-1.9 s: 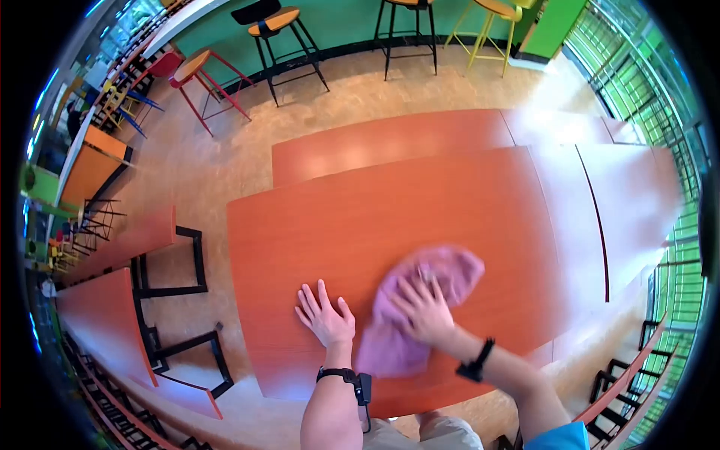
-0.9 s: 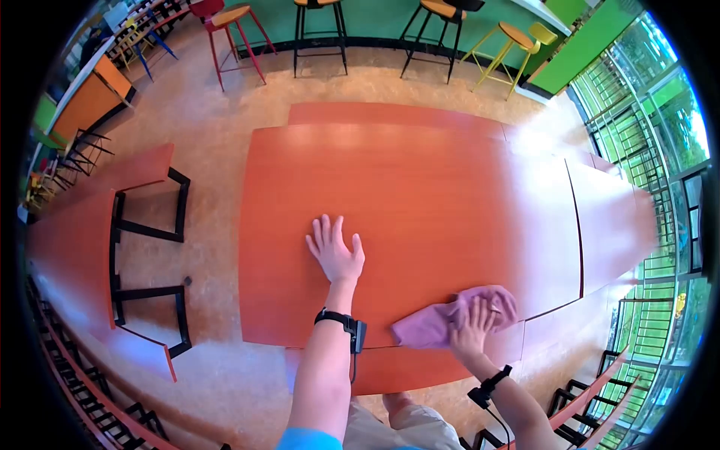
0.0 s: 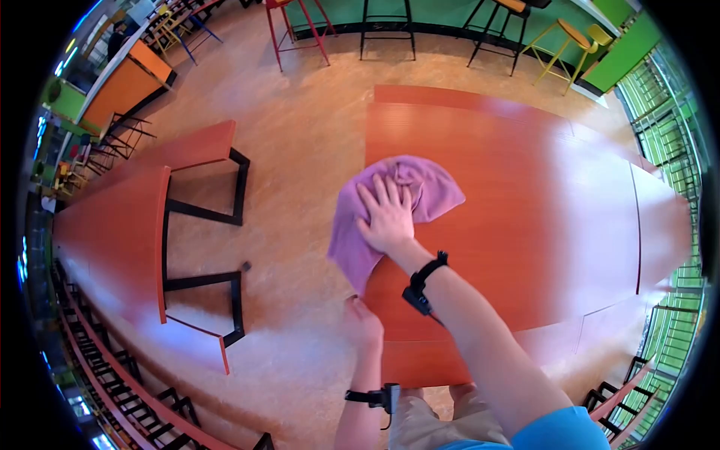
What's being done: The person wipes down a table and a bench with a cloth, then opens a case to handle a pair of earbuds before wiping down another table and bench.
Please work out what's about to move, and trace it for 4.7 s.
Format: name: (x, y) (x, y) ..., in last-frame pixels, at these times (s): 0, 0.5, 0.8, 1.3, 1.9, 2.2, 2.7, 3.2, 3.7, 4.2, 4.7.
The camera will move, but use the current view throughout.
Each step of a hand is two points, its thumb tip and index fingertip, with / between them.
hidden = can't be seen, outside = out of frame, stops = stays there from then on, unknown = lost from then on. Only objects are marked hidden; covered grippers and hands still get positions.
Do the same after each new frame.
purple cloth: (385, 211) (463, 137) (585, 221) (555, 320) (447, 395) (559, 354) (496, 334) (383, 371) (532, 366) (483, 349) (577, 354)
left hand: (353, 300)/(359, 300) (358, 292)/(362, 302) (355, 293)/(355, 300) (353, 288)/(343, 295) (354, 284)/(340, 289) (308, 265)/(300, 266) (308, 266)/(310, 265) (343, 271)/(342, 269) (297, 257)/(291, 256) (450, 279)/(440, 258) (618, 250)/(620, 237)
right hand: (360, 217)/(364, 184) (463, 130)/(474, 113) (590, 216)/(601, 210) (558, 321)/(555, 325) (458, 395)/(457, 391) (563, 360)/(564, 359) (479, 342)/(491, 334) (382, 386)/(379, 381) (520, 361)/(529, 364) (476, 363)/(477, 361) (568, 356)/(575, 353)

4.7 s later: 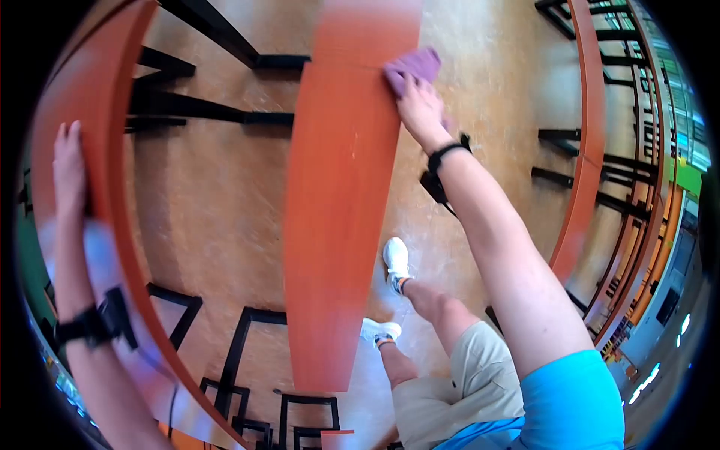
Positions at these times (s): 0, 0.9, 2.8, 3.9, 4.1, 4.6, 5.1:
purple cloth: (414, 74) (567, 248) hidden hidden hidden hidden hidden
left hand: (74, 139)/(67, 130) (72, 139)/(56, 134) outside unknown
right hand: (409, 102)/(410, 80) (584, 251)/(582, 237) unknown

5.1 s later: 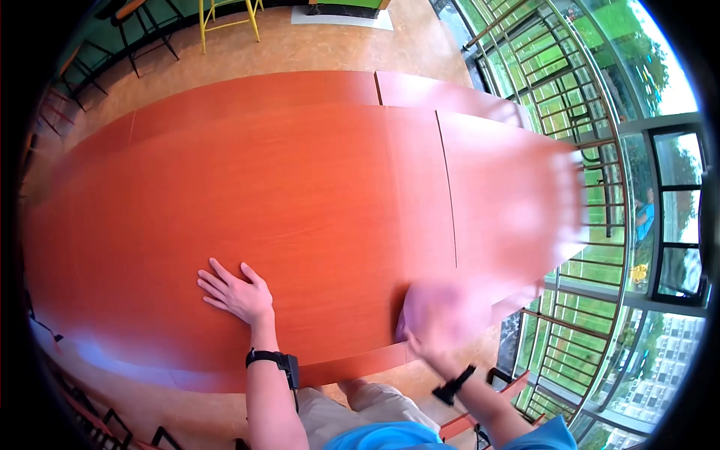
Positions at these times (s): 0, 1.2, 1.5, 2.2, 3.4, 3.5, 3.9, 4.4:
purple cloth: (441, 313) (389, 142) (441, 208) (301, 342) (417, 191) (435, 225) (327, 328) (183, 232)
left hand: (239, 265)/(210, 259) (240, 265)/(212, 260) (241, 265)/(210, 261) (167, 281)/(146, 264) (141, 285)/(126, 271) stops
right hand: (404, 331)/(420, 306) (366, 130)/(383, 105) (427, 200)/(442, 177) (274, 356)/(277, 323) (403, 182)/(403, 168) (420, 215)/(422, 203) (309, 328)/(334, 305) (162, 241)/(162, 204)

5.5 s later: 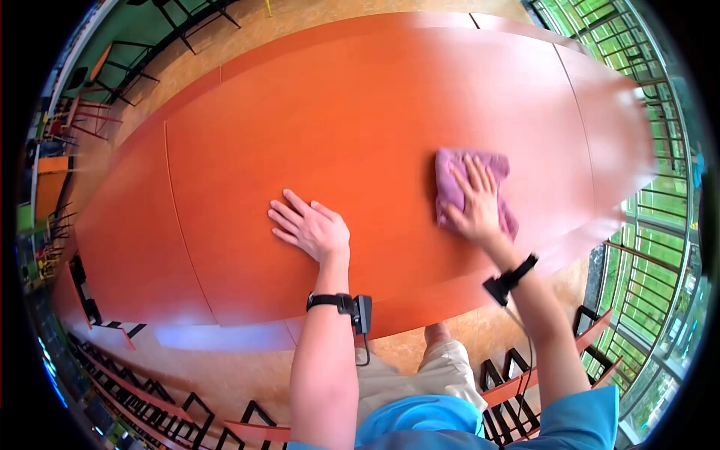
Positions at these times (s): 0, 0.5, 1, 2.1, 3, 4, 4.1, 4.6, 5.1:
purple cloth: (472, 191) (382, 261) (342, 106) (393, 268) (278, 73) (261, 293) (250, 280) (240, 125) (343, 102)
right hand: (446, 204)/(453, 166) (346, 274)/(354, 237) (307, 112)/(314, 77) (370, 281)/(383, 247) (250, 84)/(257, 56) (244, 305)/(239, 274) (234, 292)/(228, 260) (221, 136)/(224, 103) (328, 109)/(324, 98)

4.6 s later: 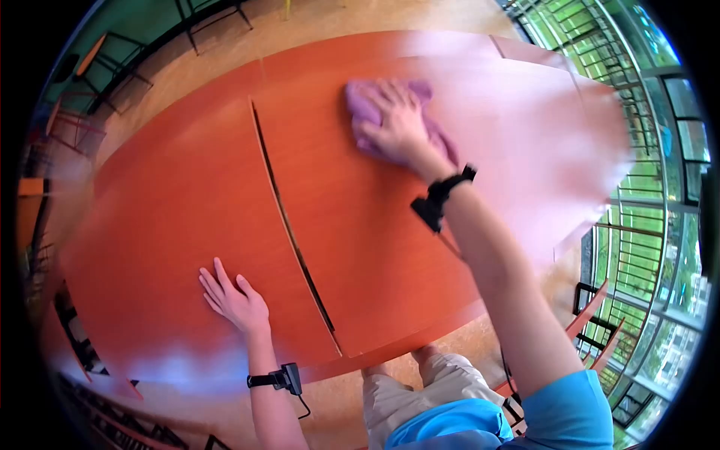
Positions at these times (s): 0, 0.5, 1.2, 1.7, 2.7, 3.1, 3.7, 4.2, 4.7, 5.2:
purple cloth: (391, 119) (472, 116) (362, 305) (306, 119) (391, 342) (388, 345) (542, 263) (489, 297) (503, 291) (497, 292)
left hand: (235, 275)/(215, 259) (238, 275)/(215, 259) (240, 274)/(218, 258) (240, 277)/(219, 260) (209, 264)/(206, 249) (309, 305)/(297, 282) (470, 272)/(459, 244) (465, 275)/(462, 249) stops
right hand: (362, 127)/(366, 91) (455, 119)/(451, 108) (335, 319)/(330, 283) (264, 128)/(267, 90) (390, 343)/(402, 334) (378, 355)/(383, 343) (542, 256)/(551, 255) (481, 301)/(491, 294) (501, 287)/(509, 283) (491, 293)/(500, 286)

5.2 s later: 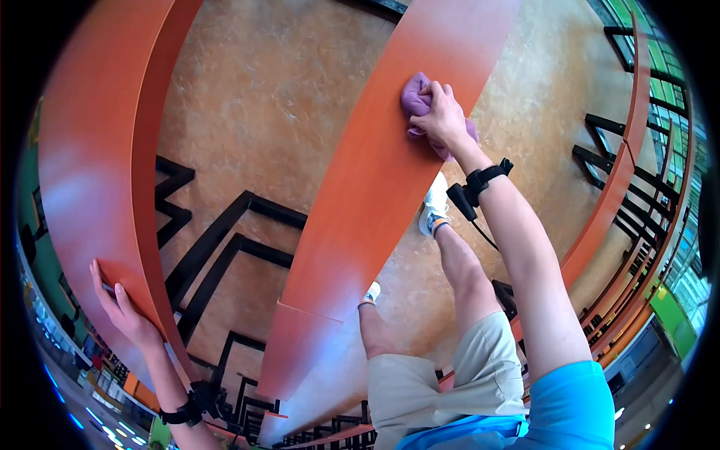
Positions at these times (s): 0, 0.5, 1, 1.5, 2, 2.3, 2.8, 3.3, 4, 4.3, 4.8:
purple cloth: (428, 109) (415, 116) (418, 120) (368, 193) (329, 300) (370, 238) outside (527, 180) (684, 217) (689, 151) hidden
left hand: (113, 284)/(96, 261) (113, 284)/(96, 261) (112, 281)/(95, 261) (111, 278)/(97, 259) (106, 277)/(95, 253) (107, 283)/(95, 260) (116, 274)/(97, 259) (130, 276)/(111, 275) (691, 247)/(674, 197) unknown
right hand: (415, 120)/(426, 94) (407, 127)/(413, 101) (406, 128)/(414, 103) (346, 208)/(347, 179) (318, 315)/(305, 310) (367, 264)/(352, 247) outside (523, 187)/(512, 182) (694, 217)/(681, 186) (688, 135)/(673, 120) unknown

